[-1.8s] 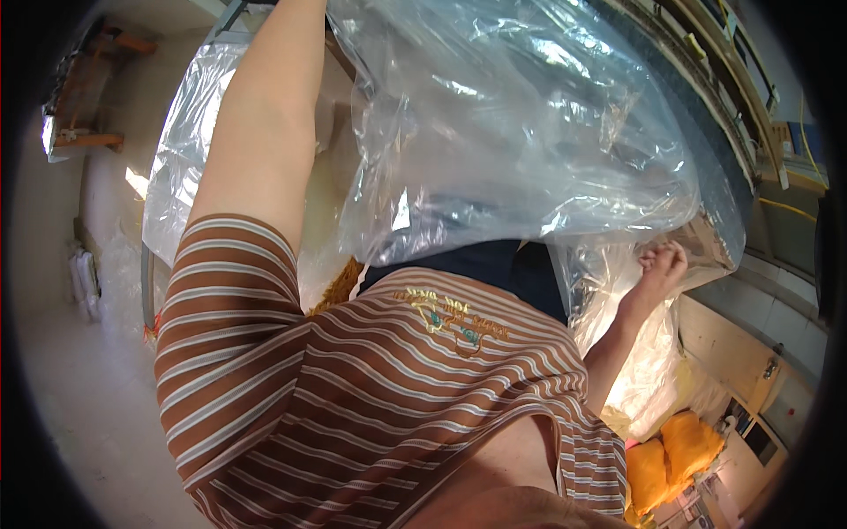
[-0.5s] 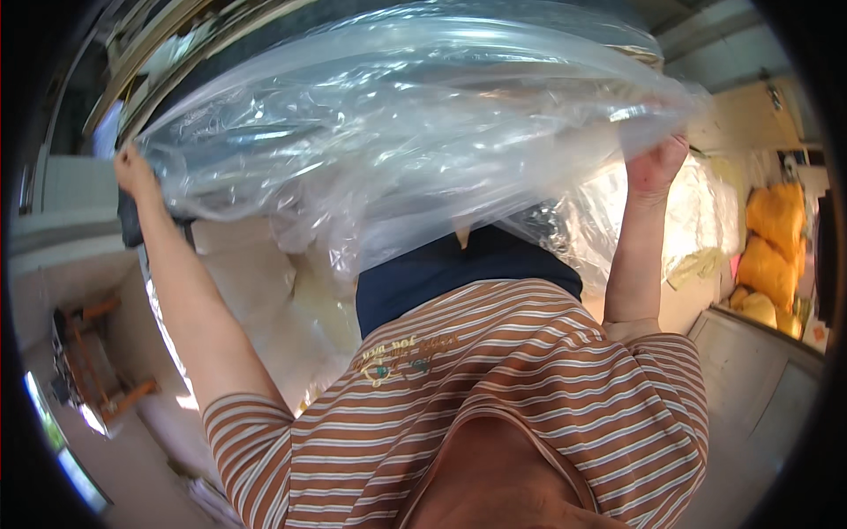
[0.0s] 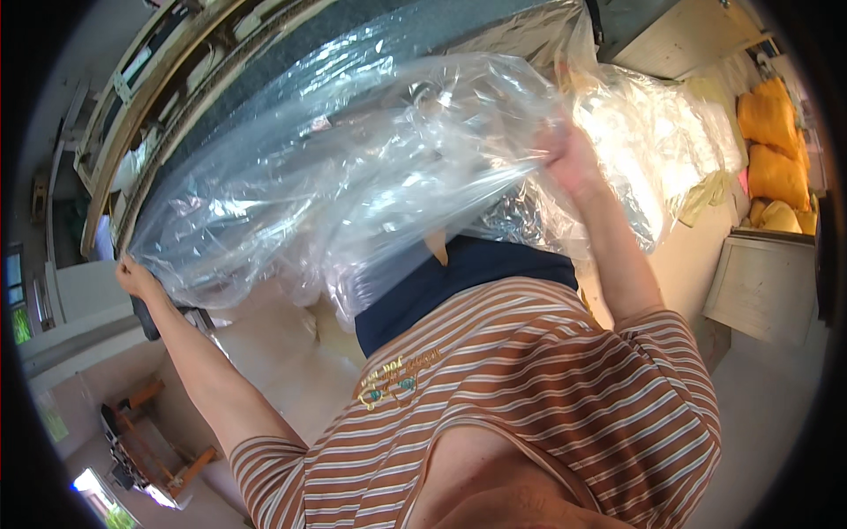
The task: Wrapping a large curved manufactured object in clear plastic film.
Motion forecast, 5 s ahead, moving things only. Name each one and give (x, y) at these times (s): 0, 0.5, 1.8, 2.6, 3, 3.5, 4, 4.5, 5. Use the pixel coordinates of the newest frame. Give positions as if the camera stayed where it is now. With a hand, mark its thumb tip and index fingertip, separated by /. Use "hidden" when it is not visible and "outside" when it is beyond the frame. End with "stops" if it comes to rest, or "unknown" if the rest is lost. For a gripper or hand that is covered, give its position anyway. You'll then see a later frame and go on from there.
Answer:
large clear plastic film: (371, 179) (397, 153) (394, 179) (405, 212) (394, 216) (396, 215) (338, 149) (320, 148) (320, 151)
left hand: (124, 256)/(124, 261) (124, 269)/(124, 274) (119, 307)/(118, 313) (121, 412)/(120, 409) (148, 441)/(145, 437) (179, 436)/(177, 431) (108, 283)/(109, 283) (128, 212)/(127, 217) (127, 218)/(131, 227)
right hand: (560, 113)/(546, 121) (548, 18)/outside (501, 32)/(507, 38) (490, 107)/(493, 103) (466, 103)/(469, 89) (459, 90)/(451, 80) outside outside outside

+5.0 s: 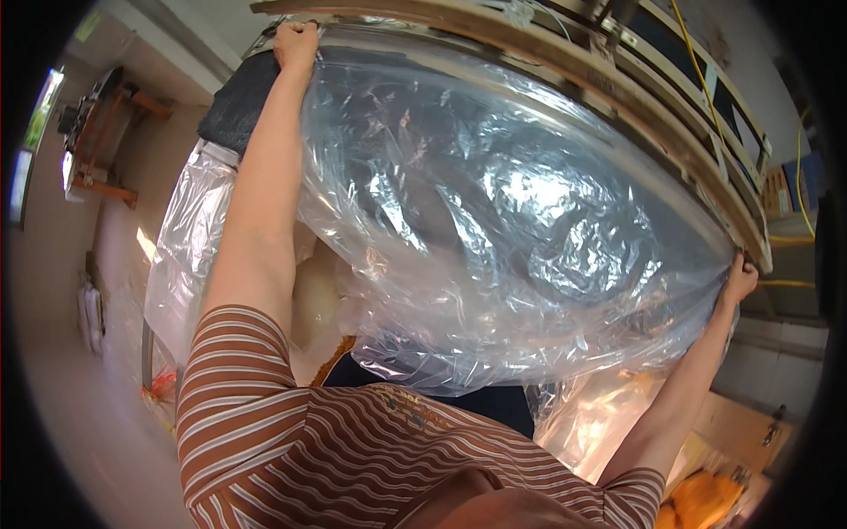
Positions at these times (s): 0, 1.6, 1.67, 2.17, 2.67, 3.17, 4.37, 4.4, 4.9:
large clear plastic film: (496, 225) (527, 330) (531, 340) (582, 348) (520, 302) (507, 261) (554, 367) (556, 357) (557, 328)
left hand: (313, 22)/(304, 31) (457, 90)/(452, 90) (376, 66)/(370, 67) (222, 107)/(225, 113) (297, 61)/(286, 61) (291, 35)/(290, 44) (292, 56)/(285, 56) (286, 60)/(280, 60) (272, 75)/(264, 75)
right hand: (738, 251)/(742, 268) (584, 512)/(587, 509) (618, 499)/(619, 499) (736, 348)/(736, 340) (738, 304)/(739, 303) (455, 343)/(448, 329) (695, 414)/(712, 405) (684, 390)/(704, 379) (696, 333)/(709, 335)

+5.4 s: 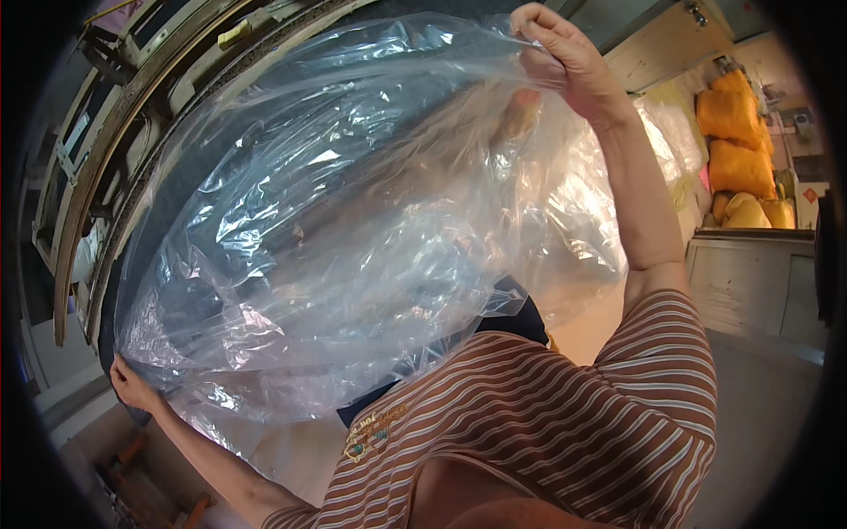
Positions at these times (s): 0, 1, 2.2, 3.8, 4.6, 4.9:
large clear plastic film: (364, 225) (316, 234) (301, 207) (413, 186) (313, 260) (302, 280)
left hand: (117, 358)/(117, 360) (101, 344)/(102, 340) (87, 330)/(92, 334) (143, 382)/(150, 391) (119, 291)/(119, 292) (112, 286)/(113, 288)
right hand: (524, 36)/(516, 42) outside outside (506, 9)/(509, 3) (329, 166)/(332, 139) (403, 298)/(401, 279)

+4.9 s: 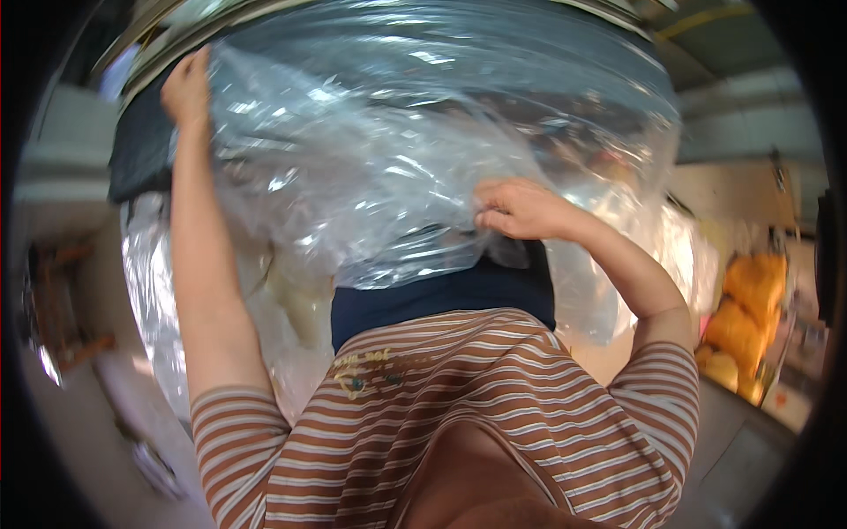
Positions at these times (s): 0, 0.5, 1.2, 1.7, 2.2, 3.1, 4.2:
large clear plastic film: (410, 152) (476, 143) (463, 149) (455, 160) (474, 176) (427, 116) (433, 122)
left hand: (204, 49)/(197, 55) (212, 59)/(210, 63) (210, 77)/(210, 77) (160, 117)/(161, 110) (171, 171)/(169, 167) (229, 10)/(224, 14) (137, 118)/(144, 114)
right hand: (487, 222)/(491, 206) (634, 129)/(605, 106) (581, 125)/(587, 126) (560, 100)/(569, 79) (572, 80)/(582, 67) outside (564, 28)/(553, 31)

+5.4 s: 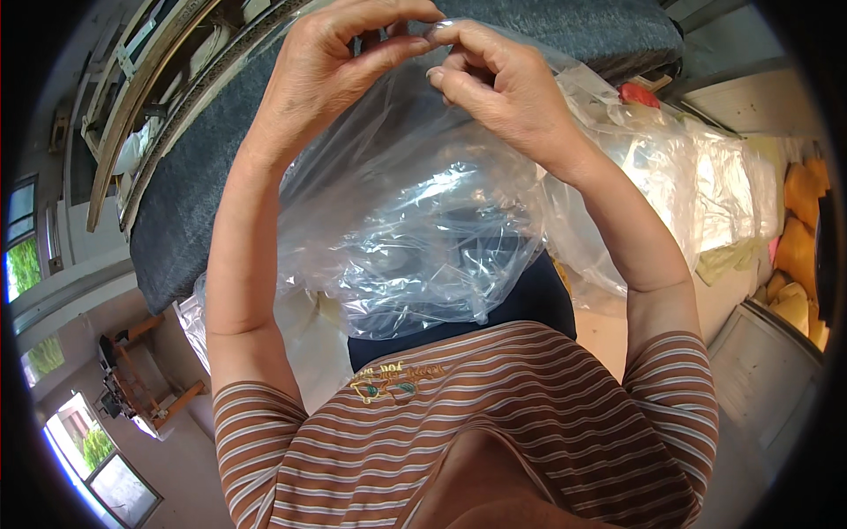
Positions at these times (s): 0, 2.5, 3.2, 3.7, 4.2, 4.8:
large clear plastic film: (423, 198) (407, 183) (415, 162) (352, 204) (333, 232) (436, 225)
left hand: (430, 27)/(428, 27) (140, 239)/(138, 239) (126, 212)/(133, 212) (123, 222)/(127, 224) (130, 219)/(133, 220) (150, 188)/(150, 187)
right hand: (438, 77)/(429, 52) outside (298, 310)/(304, 272) (289, 278)/(286, 281) (687, 226)/(676, 207) unknown

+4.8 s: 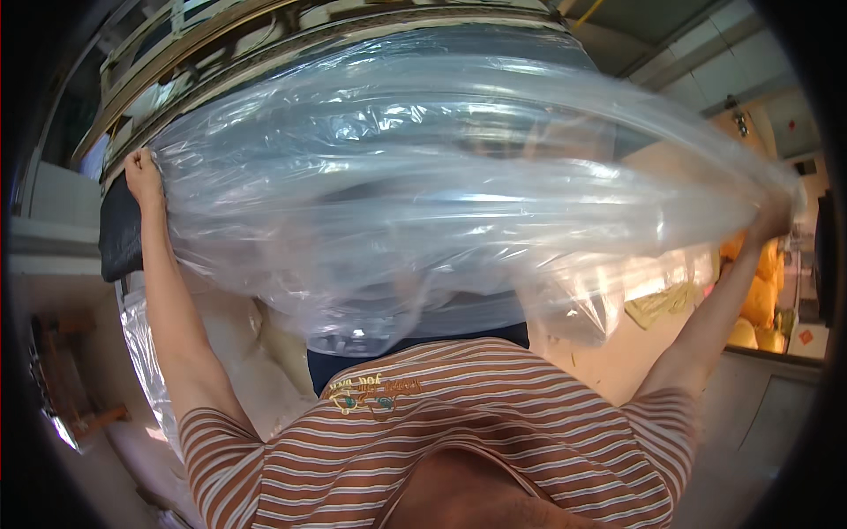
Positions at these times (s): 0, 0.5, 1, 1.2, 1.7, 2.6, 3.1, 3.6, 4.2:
large clear plastic film: (430, 192) (391, 171) (386, 162) (375, 170) (385, 188) (345, 166) (355, 158) (359, 149) (403, 184)
left hand: (127, 163)/(125, 165) (89, 246)/(84, 247) (91, 248)/(88, 252) (83, 257)/(80, 262) (74, 335)/(73, 331) (89, 191)/(88, 196) (83, 199)/(84, 207) (91, 198)/(90, 205) (174, 129)/(171, 120)
right hand: (747, 175)/(749, 175) (567, 92)/(568, 83) (516, 23)/(518, 21) (516, 39)/(519, 41) (490, 39)/(499, 41) (511, 10)/(518, 15) (522, 10)/(539, 17) (571, 12)/(553, 14) (520, 242)/(516, 231)

